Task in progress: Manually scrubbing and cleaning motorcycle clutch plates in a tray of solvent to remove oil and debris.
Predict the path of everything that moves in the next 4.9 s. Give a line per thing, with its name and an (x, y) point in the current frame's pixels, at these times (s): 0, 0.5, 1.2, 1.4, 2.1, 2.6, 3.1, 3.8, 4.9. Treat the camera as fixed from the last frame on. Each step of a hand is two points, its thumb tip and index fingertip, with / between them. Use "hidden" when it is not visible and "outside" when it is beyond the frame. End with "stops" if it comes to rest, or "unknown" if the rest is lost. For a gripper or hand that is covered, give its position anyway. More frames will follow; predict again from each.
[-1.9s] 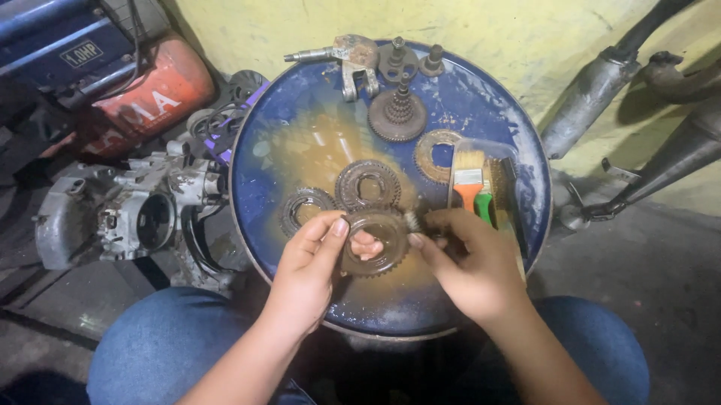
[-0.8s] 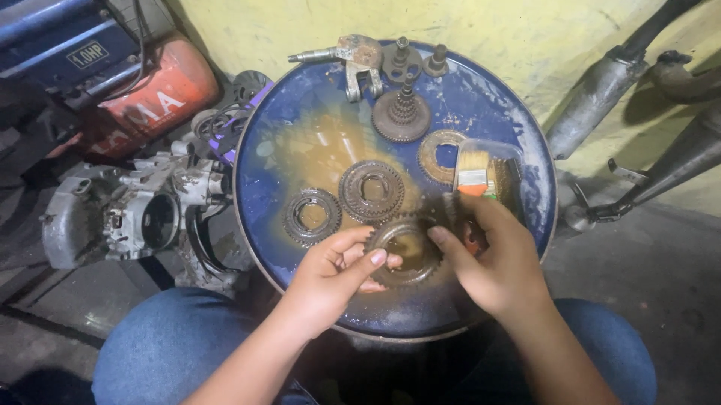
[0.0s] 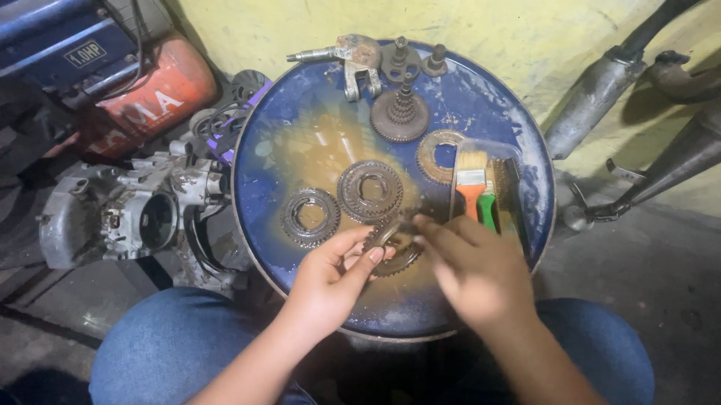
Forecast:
small black wire brush: (415, 227) (401, 239) (425, 225) (402, 242) (416, 231) (406, 241) (411, 236) (397, 244) (404, 240)
left hand: (380, 256)/(388, 234) (381, 257)/(387, 234) (382, 258)/(388, 232) (379, 256)/(385, 229) (379, 257)/(386, 230) (378, 256)/(384, 229) (374, 246)/(376, 230) (370, 243)/(377, 226) (368, 249)/(373, 236)
right hand: (429, 250)/(415, 217) (409, 254)/(407, 234) (430, 236)/(439, 247) (408, 253)/(417, 263) (418, 242)/(419, 244) (411, 249)/(429, 263) (423, 243)/(418, 247) (407, 247)/(399, 248) (410, 243)/(411, 255)

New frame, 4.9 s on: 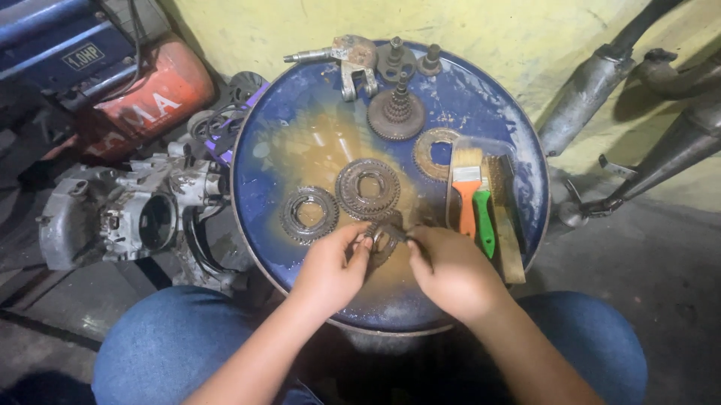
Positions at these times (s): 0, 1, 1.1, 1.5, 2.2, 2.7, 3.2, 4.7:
right hand: (407, 239)/(408, 251) (411, 240)/(408, 256) (419, 236)/(416, 253) (418, 234)/(417, 253) (418, 238)/(413, 251) (419, 242)/(424, 262) (415, 235)/(421, 245) (418, 236)/(428, 246)

